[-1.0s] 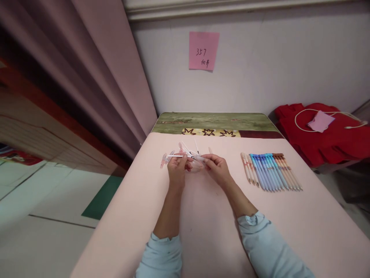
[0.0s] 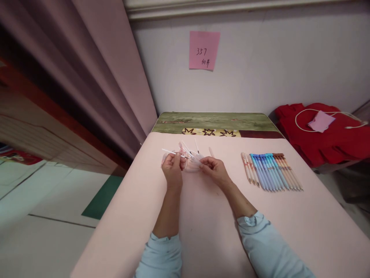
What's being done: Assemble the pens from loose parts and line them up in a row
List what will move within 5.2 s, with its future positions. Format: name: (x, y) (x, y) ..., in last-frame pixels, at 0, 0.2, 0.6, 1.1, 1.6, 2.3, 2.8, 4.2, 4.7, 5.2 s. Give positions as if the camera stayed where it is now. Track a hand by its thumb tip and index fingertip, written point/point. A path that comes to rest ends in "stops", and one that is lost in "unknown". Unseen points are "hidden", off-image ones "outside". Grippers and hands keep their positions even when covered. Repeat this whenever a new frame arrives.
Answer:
white ink refill: (174, 153) (174, 153) (177, 153) (183, 154) (175, 167) stops
pale pink pen grip section: (198, 162) (198, 162) (198, 162) (198, 162) (202, 159) (205, 158) (203, 157) stops
left hand: (181, 153)/(180, 160) (179, 153)/(179, 159) (182, 153)/(181, 160) (189, 155)/(188, 161) (172, 154)/(175, 156) (184, 161)/(183, 163) (166, 158)/(168, 160) (157, 162)/(157, 161) (164, 161)/(168, 158) (179, 160)/(178, 160)
right hand: (200, 166)/(199, 165) (200, 166)/(199, 165) (199, 167)/(199, 165) (199, 167)/(198, 165) (202, 162)/(203, 160) (206, 158)/(205, 159) (204, 160)/(204, 160) (202, 162)/(202, 162) stops

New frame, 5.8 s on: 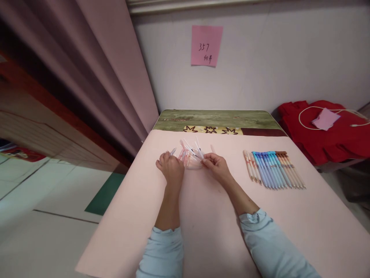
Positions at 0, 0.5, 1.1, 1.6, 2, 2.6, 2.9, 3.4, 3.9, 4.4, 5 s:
pink patterned pen barrel: hidden (168, 144) (176, 147) (174, 148) (175, 149) (182, 150) stops
left hand: (176, 159)/(178, 158) (170, 149)/(169, 151) (181, 151)/(180, 148) (181, 149)/(181, 150) (181, 149)/(180, 150) (191, 152)/(188, 154) stops

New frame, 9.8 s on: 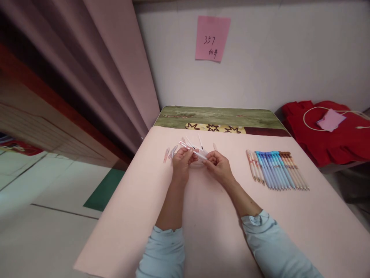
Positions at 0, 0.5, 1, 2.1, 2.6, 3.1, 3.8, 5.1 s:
pale pink pen grip section: (202, 156) (202, 155) (202, 156) (202, 157) (203, 158) (246, 166) (246, 166) (245, 170)
pink patterned pen barrel: (187, 148) (188, 148) (189, 148) (189, 148) (196, 145) (241, 155) stops
left hand: (194, 149)/(192, 151) (194, 149)/(193, 151) (195, 150)/(194, 152) (196, 150)/(193, 153) (201, 151)/(200, 152) (182, 146)/(184, 149) (155, 149)/(157, 151) (176, 158)/(179, 159)
right hand: (204, 160)/(206, 160) (206, 157)/(206, 164) (207, 157)/(205, 164) (204, 160)/(204, 160) (201, 161)/(202, 161) (245, 164)/(248, 165) (245, 161)/(246, 162) (216, 154)/(214, 149)

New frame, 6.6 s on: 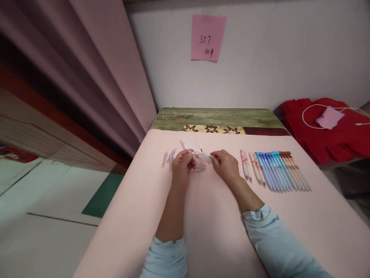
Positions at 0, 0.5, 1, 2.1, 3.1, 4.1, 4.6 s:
white ink refill: (203, 154) (204, 151) (204, 158) (226, 143) (215, 149) (207, 153) (199, 157)
left hand: (193, 154)/(192, 152) (194, 155)/(194, 153) (198, 156)/(198, 154) (210, 165)/(210, 164) (211, 166)/(210, 163) (208, 162)/(206, 162) (198, 156)/(196, 154)
right hand: (215, 157)/(211, 155) (215, 155)/(214, 157) (204, 162)/(204, 164) (225, 141)/(221, 143) (213, 147)/(211, 153) (206, 154)/(204, 159) (200, 161)/(197, 157)

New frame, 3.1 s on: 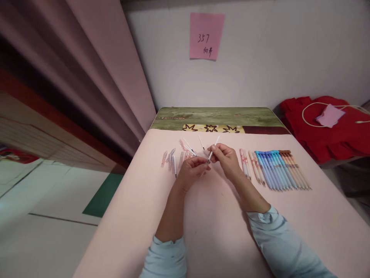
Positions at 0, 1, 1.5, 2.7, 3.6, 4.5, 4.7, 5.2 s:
white ink refill: (213, 149) (205, 153) (197, 157) stops
left hand: (210, 165)/(209, 163) (207, 162)/(205, 161) (197, 155)/(195, 154) (189, 151)/(190, 153) stops
right hand: (212, 147)/(210, 152) (204, 154)/(203, 159) (199, 160)/(196, 157) (200, 161)/(201, 161) (198, 163)/(199, 163) (198, 162)/(199, 163) (198, 162)/(199, 164) (202, 158)/(201, 166)

